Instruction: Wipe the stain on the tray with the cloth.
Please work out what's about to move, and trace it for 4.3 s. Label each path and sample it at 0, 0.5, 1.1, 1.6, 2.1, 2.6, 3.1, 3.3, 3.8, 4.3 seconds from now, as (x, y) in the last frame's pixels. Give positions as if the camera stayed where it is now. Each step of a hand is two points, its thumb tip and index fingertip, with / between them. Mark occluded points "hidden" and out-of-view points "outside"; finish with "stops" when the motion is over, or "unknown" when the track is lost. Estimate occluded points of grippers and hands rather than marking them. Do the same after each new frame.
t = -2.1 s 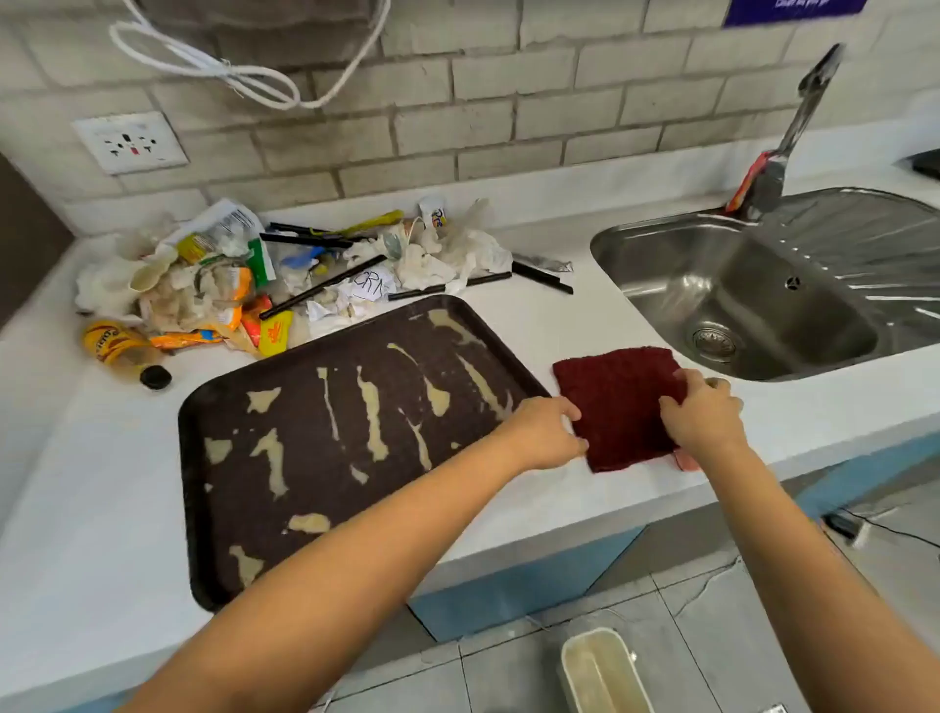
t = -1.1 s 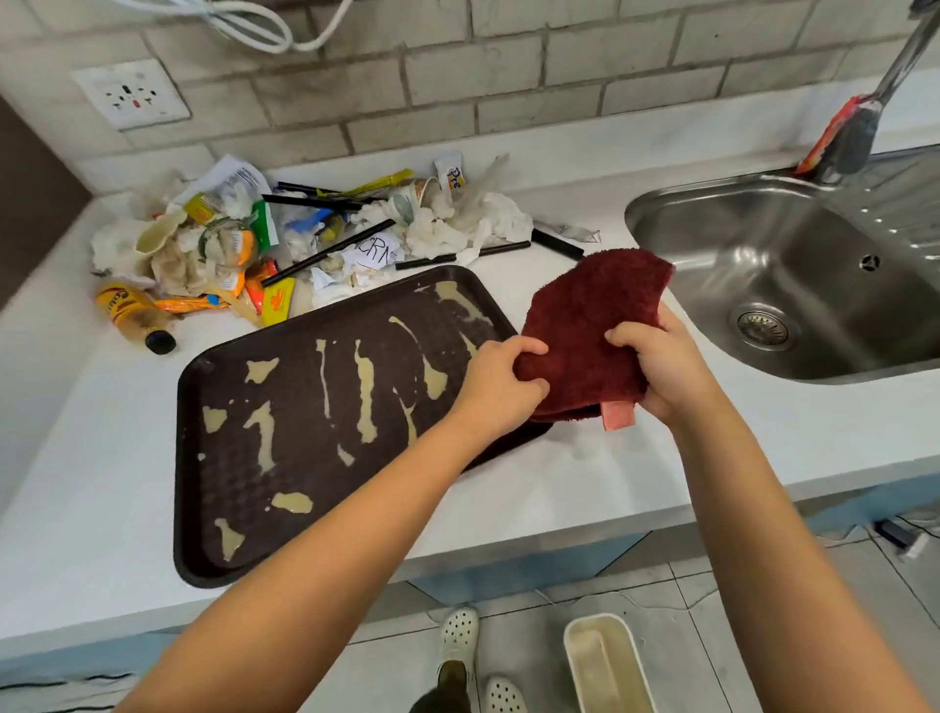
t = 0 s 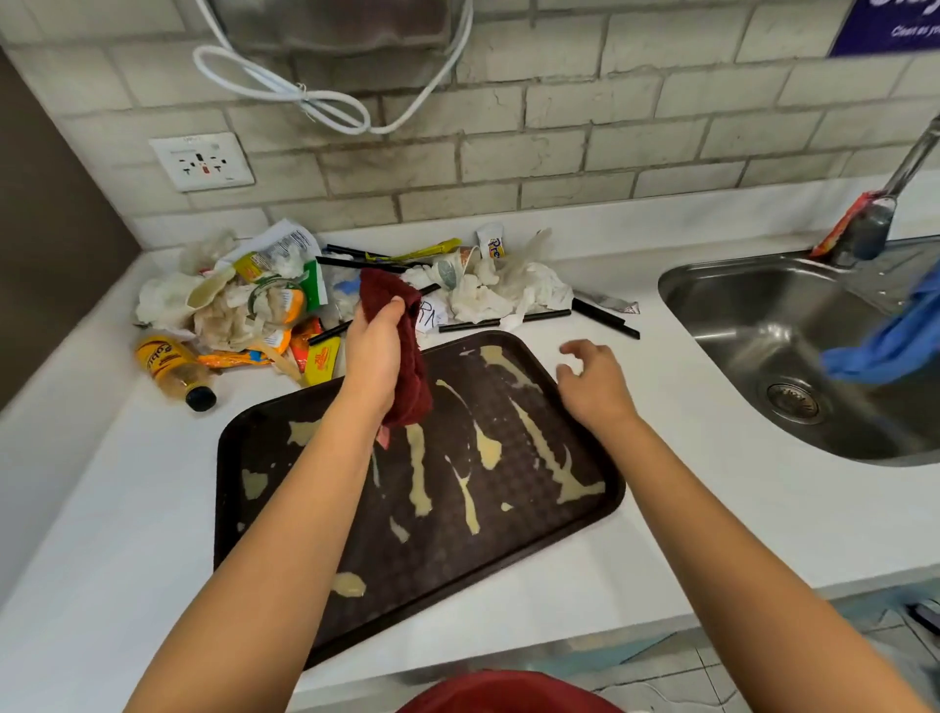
dark red cloth: (397, 347) (440, 383) (470, 418) (477, 398) (440, 421) (476, 403) (443, 409) (426, 403) (480, 421) (429, 400)
dark brown plastic tray: (411, 485) (408, 479) (412, 480) (407, 478) (407, 482) (407, 483) (403, 484) (405, 481) (407, 473) (407, 467)
left hand: (397, 299)/(395, 294) (494, 378)/(453, 348) (510, 403)/(513, 374) (506, 361)/(495, 346) (460, 380)/(452, 359) (508, 391)/(524, 362) (461, 399)/(486, 378) (458, 378)/(458, 351) (508, 440)/(536, 411) (470, 367)/(456, 345)
right hand: (564, 370)/(562, 357) (577, 407)/(564, 405) (578, 404)/(561, 401) stops

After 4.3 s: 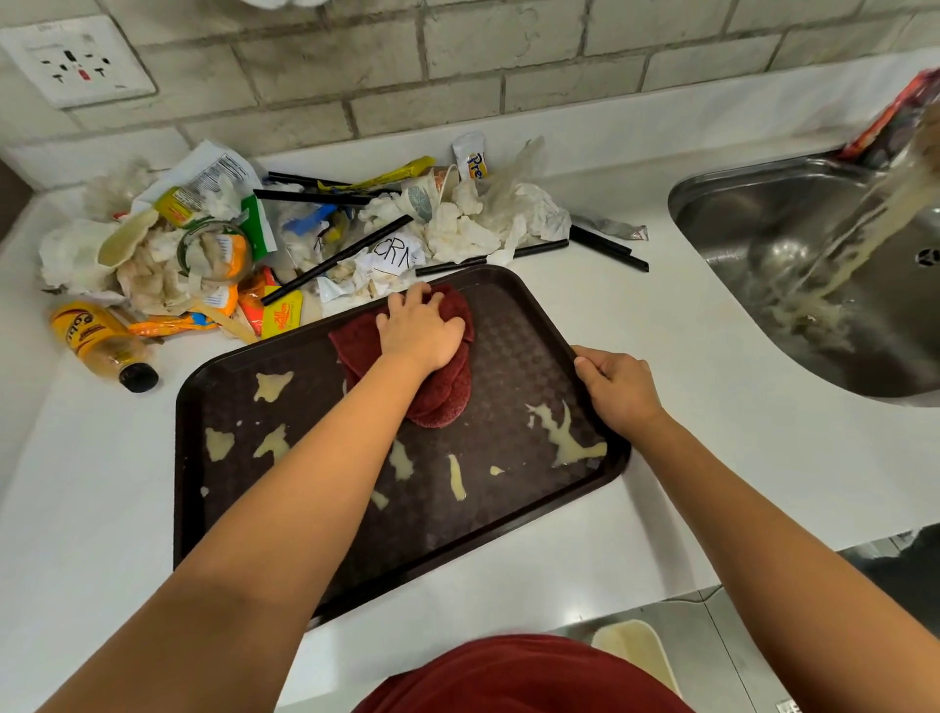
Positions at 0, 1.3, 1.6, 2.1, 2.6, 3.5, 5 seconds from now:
dark red cloth: (411, 357) (495, 404) (481, 393) (506, 415) (503, 426) (499, 434) (439, 464)
left hand: (455, 318)/(437, 291) (527, 408)/(520, 408) (510, 366)/(524, 365) (567, 433)/(594, 406) (561, 445)/(581, 403) (542, 451)/(598, 422) (443, 492)/(534, 502)
right hand: (581, 352)/(559, 348) (583, 352)/(565, 348) (610, 376)/(590, 383) (607, 377)/(588, 377) (603, 376)/(585, 376) (604, 376)/(590, 380) (607, 374)/(590, 382)

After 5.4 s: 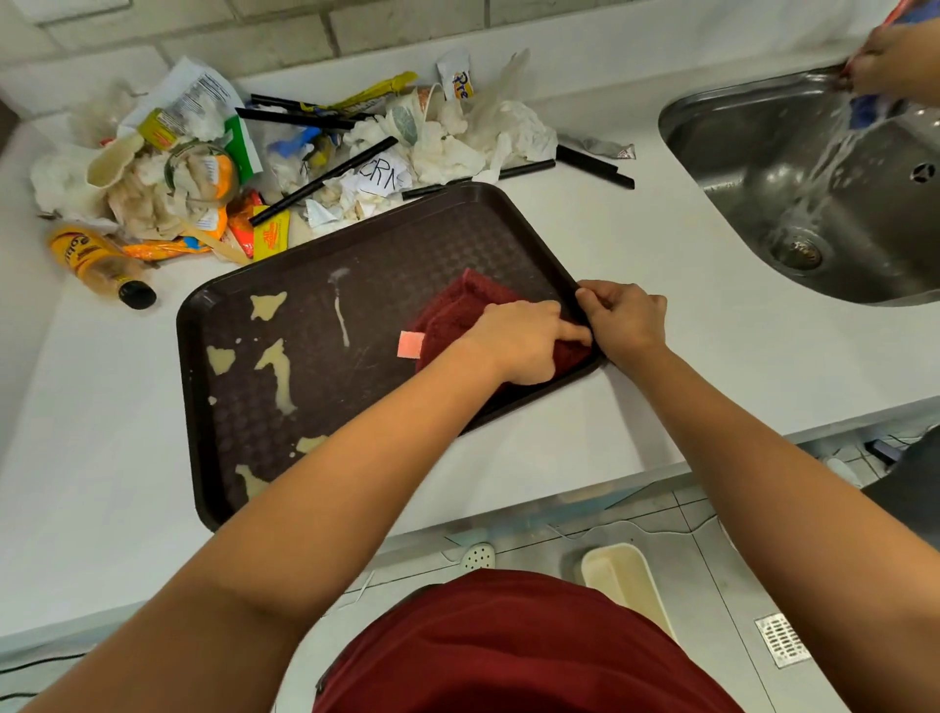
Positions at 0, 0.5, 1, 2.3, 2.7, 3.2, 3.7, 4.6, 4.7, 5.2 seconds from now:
dark red cloth: (492, 329) (454, 355) (374, 372) (474, 342) (433, 266) (390, 268) (437, 278) (453, 271) (452, 271) (328, 333)
dark brown plastic tray: (385, 343) (385, 341) (393, 333) (402, 333) stops
left hand: (539, 349)/(597, 335) (491, 372)/(555, 366) (393, 390)/(458, 373) (179, 345)/(162, 318) (184, 346)/(163, 316) (188, 349)/(164, 315) (189, 347)/(165, 316) (178, 343)/(168, 321) (176, 351)/(170, 329) (173, 355)/(169, 335)
right hand: (584, 283)/(572, 284) (590, 282)/(575, 290) (587, 283)/(574, 292) (426, 352)/(434, 326) (404, 237)/(417, 223) (340, 265)/(338, 244) (401, 273)/(399, 255) (402, 263)/(413, 253) (400, 261)/(408, 251) (271, 338)/(261, 319)

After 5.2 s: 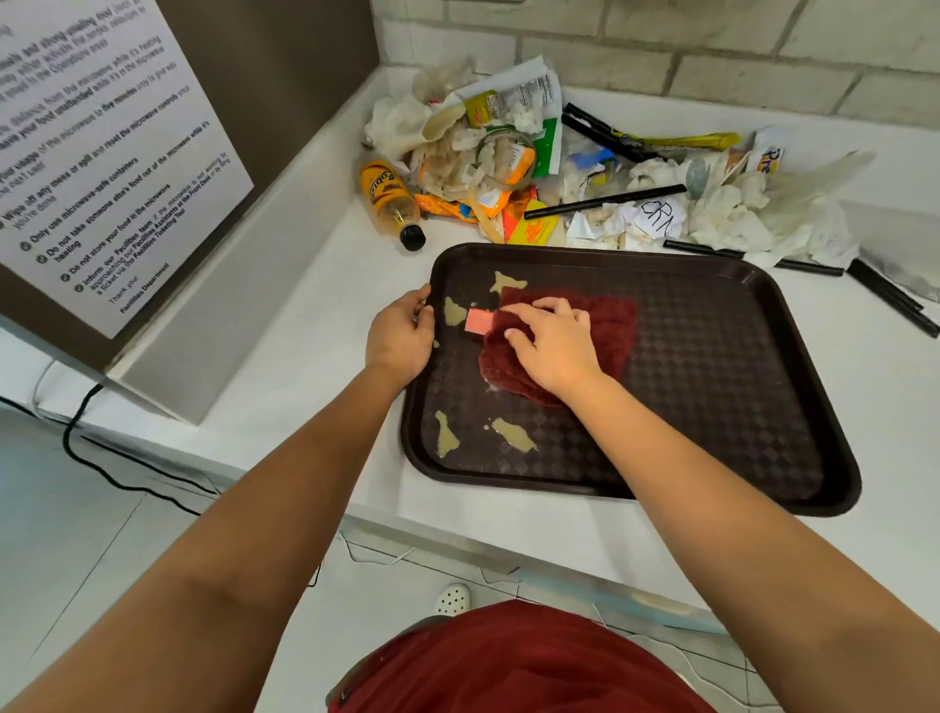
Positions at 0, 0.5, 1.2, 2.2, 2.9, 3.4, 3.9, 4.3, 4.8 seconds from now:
dark red cloth: (558, 344) (598, 346) (616, 358) (600, 391) (515, 407) (554, 402) (543, 408) (577, 397) (522, 412)
left hand: (425, 303)/(423, 283) (428, 304)/(426, 286) (429, 306)/(424, 285) (417, 344)/(415, 322) (407, 359)/(414, 341) stops
right hand: (510, 326)/(504, 304) (549, 317)/(551, 301) (576, 323)/(580, 320) (556, 362)/(557, 349) (470, 437)/(448, 423) (496, 381)/(487, 363) (501, 423)/(491, 427) (511, 370)/(507, 363) (469, 424)/(472, 449)

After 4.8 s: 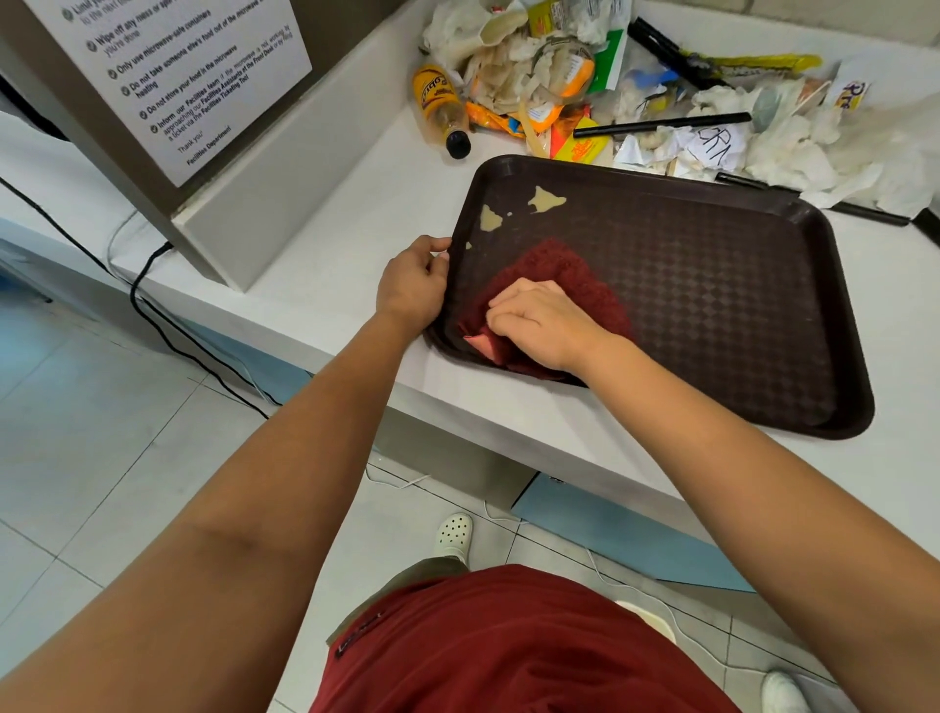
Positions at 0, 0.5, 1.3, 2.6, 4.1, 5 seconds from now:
dark red cloth: (543, 310) (590, 316) (533, 308) (562, 314) (760, 325) (722, 278)
left hand: (440, 251)/(448, 245) (442, 249)/(447, 244) (439, 251)/(449, 246) (442, 250)/(453, 249) (444, 240)/(446, 233) (473, 183)/(474, 170)
right hand: (491, 314)/(491, 342) (530, 305)/(538, 344) (471, 334)/(453, 339) (515, 352)/(483, 350) (689, 301)/(725, 273) (694, 223)/(704, 215)

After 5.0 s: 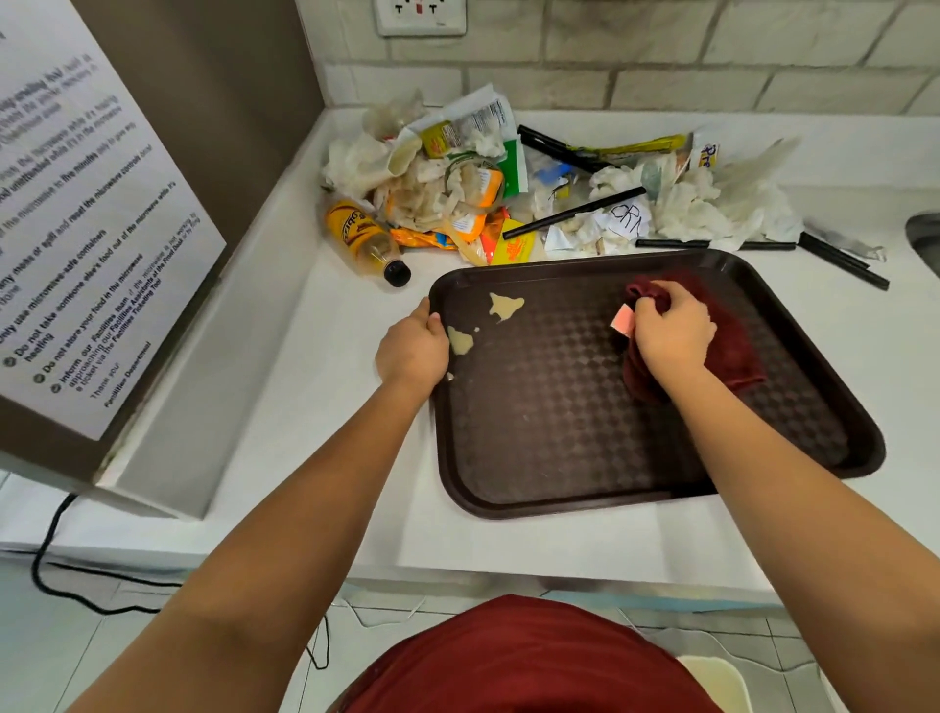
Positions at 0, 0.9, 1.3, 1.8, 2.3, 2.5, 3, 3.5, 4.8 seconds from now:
dark red cloth: (690, 338) (537, 306) (553, 299) (518, 323) (506, 335) (528, 319) (508, 335) (518, 357) (542, 388)
left hand: (427, 309)/(420, 293) (427, 308)/(418, 291) (426, 308)/(420, 293) (423, 308)/(422, 294) (425, 309)/(424, 295) (423, 308)/(421, 294) (423, 307)/(421, 294) (423, 308)/(421, 296) (422, 335)/(426, 337)
right hand: (649, 297)/(650, 284) (504, 301)/(492, 295) (495, 303)/(488, 291) (492, 306)/(475, 308) (476, 328)/(473, 346) (506, 315)/(499, 308) (458, 360)/(438, 311) (490, 384)/(443, 379) (512, 440)/(464, 435)

